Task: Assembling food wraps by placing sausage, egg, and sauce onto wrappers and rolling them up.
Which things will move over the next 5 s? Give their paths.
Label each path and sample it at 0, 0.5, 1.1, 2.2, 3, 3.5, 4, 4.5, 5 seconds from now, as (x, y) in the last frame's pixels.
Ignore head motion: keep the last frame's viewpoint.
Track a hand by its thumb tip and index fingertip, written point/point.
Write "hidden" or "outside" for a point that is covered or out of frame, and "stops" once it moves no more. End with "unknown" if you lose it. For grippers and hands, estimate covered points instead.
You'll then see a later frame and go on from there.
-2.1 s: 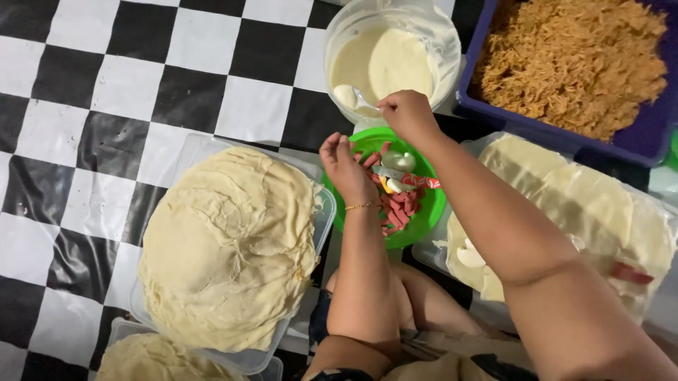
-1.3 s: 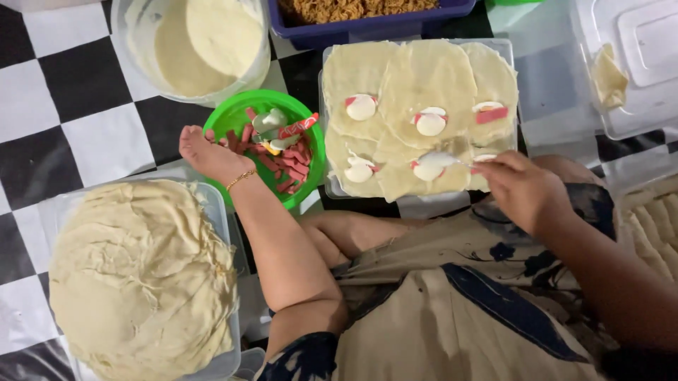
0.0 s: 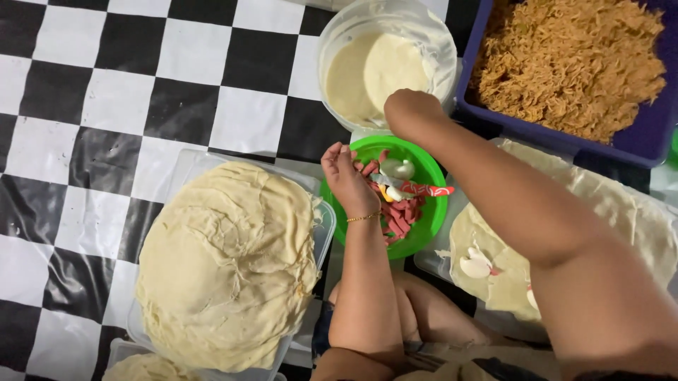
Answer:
metal spoon: hidden (402, 113) (632, 265) (642, 323) (403, 113) (369, 119) (609, 274) (620, 305) (593, 296)
right hand: (402, 114)/(403, 118) (440, 134)/(430, 127) outside/(672, 293) outside (430, 95)/(431, 111) (400, 124)/(397, 120) (660, 331)/(656, 313) (664, 362)/(663, 343) (641, 346)/(638, 332)

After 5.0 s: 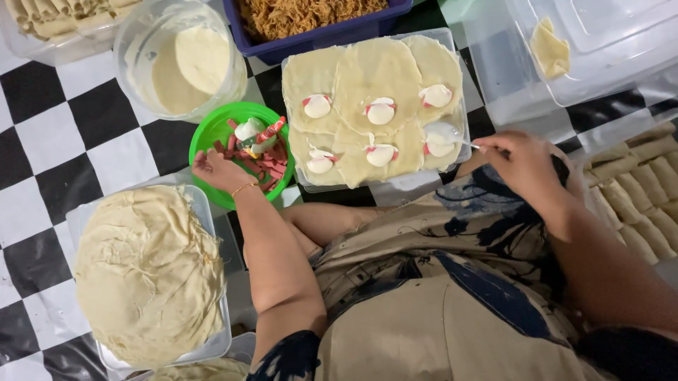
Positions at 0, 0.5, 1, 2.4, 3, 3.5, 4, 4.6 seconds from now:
metal spoon: (452, 138) (449, 143) (409, 138) (284, 106) (226, 92) stops
pastry wrapper with filling: (378, 88) (378, 88) (378, 88) (378, 88) (378, 88) (378, 88) (379, 102) (374, 99)
left hand: (209, 153)/(201, 152) (209, 156)/(202, 155) (209, 153)/(200, 156) (212, 145)/(206, 149) (235, 134)/(219, 126) (359, 139)/(355, 138) (372, 143)/(369, 136) (356, 122)/(352, 117)
right hand: (485, 151)/(480, 142) (483, 155)/(477, 147) (440, 152)/(431, 149) (312, 110)/(311, 105) (314, 70)/(310, 60) (397, 139)/(408, 141) (399, 114)/(398, 115) (380, 126)/(381, 120)

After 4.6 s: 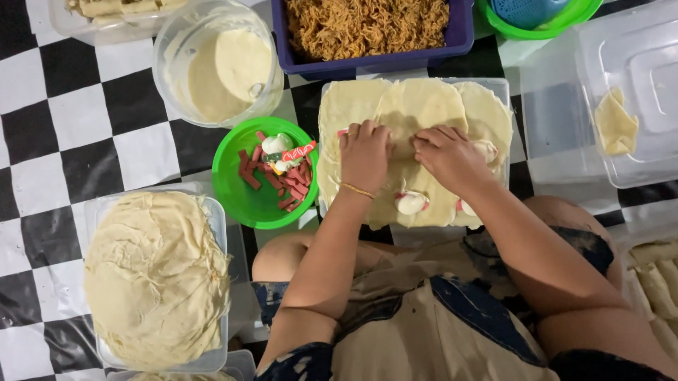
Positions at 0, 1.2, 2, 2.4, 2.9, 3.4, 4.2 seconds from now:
pastry wrapper with filling: (415, 125) (415, 125) (418, 123) (418, 118) (422, 107) (416, 85) (421, 64)
left hand: (391, 145)/(388, 138) (404, 177)/(409, 153) (406, 155)/(412, 141) (403, 144)/(401, 127) (408, 131)/(401, 118) (399, 109)/(397, 100) (405, 78)/(403, 59)
right hand: (416, 153)/(418, 148) (434, 149)/(433, 152) (427, 160)/(425, 136) (428, 155)/(430, 128) (436, 125)/(438, 111) (435, 107)/(429, 90) (435, 72)/(424, 56)

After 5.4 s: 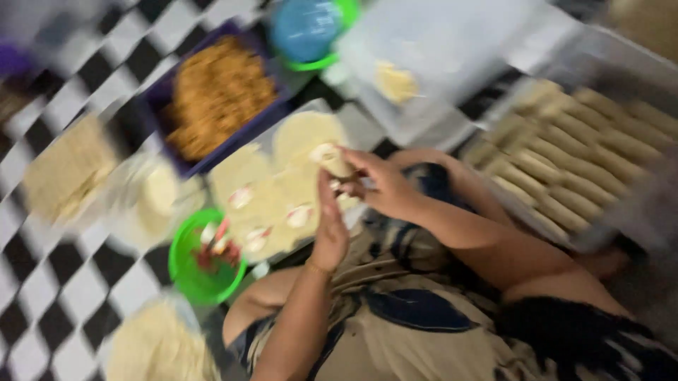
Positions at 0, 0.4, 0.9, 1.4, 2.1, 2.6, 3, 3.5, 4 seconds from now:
pastry wrapper with filling: (336, 162) (507, 128) (538, 163) hidden hidden hidden hidden hidden hidden
pastry wrapper with filling: (293, 210) (293, 210) (293, 210) (293, 210) (289, 216) (284, 219) (277, 225) (287, 219) (280, 220)
left hand: (328, 204)/(324, 172) (329, 207)/(319, 179) (289, 227)/(286, 215) (303, 251)/(284, 241) (288, 235)/(282, 235) (285, 229)/(288, 223) (286, 251)/(279, 245) (271, 246)/(270, 249) (267, 247)/(269, 248)
right hand: (342, 190)/(339, 150) (508, 147)/(510, 126) (547, 179)/(545, 157) (521, 169)/(515, 150) (318, 215)/(319, 212) (305, 230)/(297, 217) (297, 240)/(291, 234) (342, 206)/(339, 199) (317, 213)/(312, 213)

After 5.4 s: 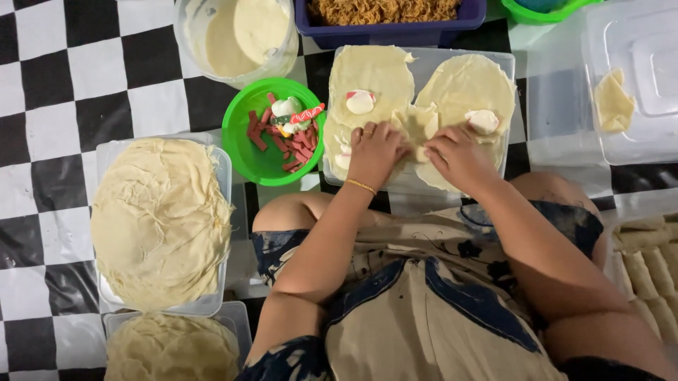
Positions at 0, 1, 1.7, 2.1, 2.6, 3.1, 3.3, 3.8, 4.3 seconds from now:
pastry wrapper with filling: (420, 138) (422, 125) (429, 102) (448, 145) (459, 175) (674, 220) (672, 243) hidden hidden
left hand: (408, 151)/(396, 141) (400, 134)/(403, 117) (410, 123)/(420, 79) (390, 123)/(441, 122) (389, 143)/(470, 143) (525, 227)/(528, 232) (490, 211)/(492, 215) (409, 190)/(420, 181) (433, 158)/(432, 149)
right hand: (429, 154)/(430, 147) (438, 134)/(435, 114) (438, 102)/(437, 74) (434, 210)/(430, 140) (462, 210)/(485, 161) (659, 228)/(676, 209) (659, 257)/outside (650, 270)/(650, 270) (489, 144)/(490, 140)

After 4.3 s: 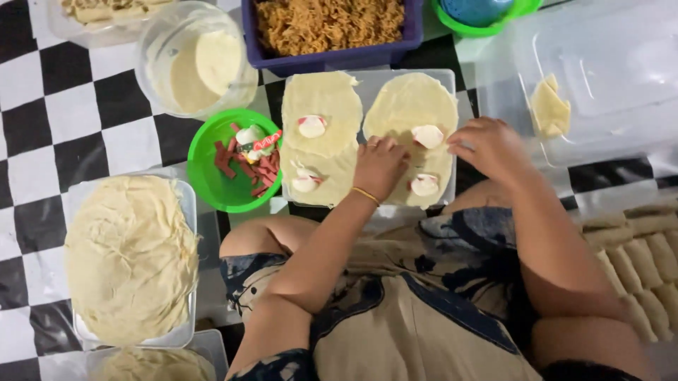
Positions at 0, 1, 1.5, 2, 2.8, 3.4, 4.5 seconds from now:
left hand: (405, 165)/(403, 158) (402, 129)/(398, 126) (391, 139)/(386, 134) (408, 134)/(407, 131) (424, 146)/(414, 116) (421, 145)/(415, 123) (407, 112)/(397, 104)
right hand: (454, 149)/(455, 144) (434, 118)/(433, 117) (419, 134)/(411, 136) (462, 125)/(457, 111) (438, 118)/(433, 109) (428, 132)/(427, 120) (428, 108)/(427, 103)

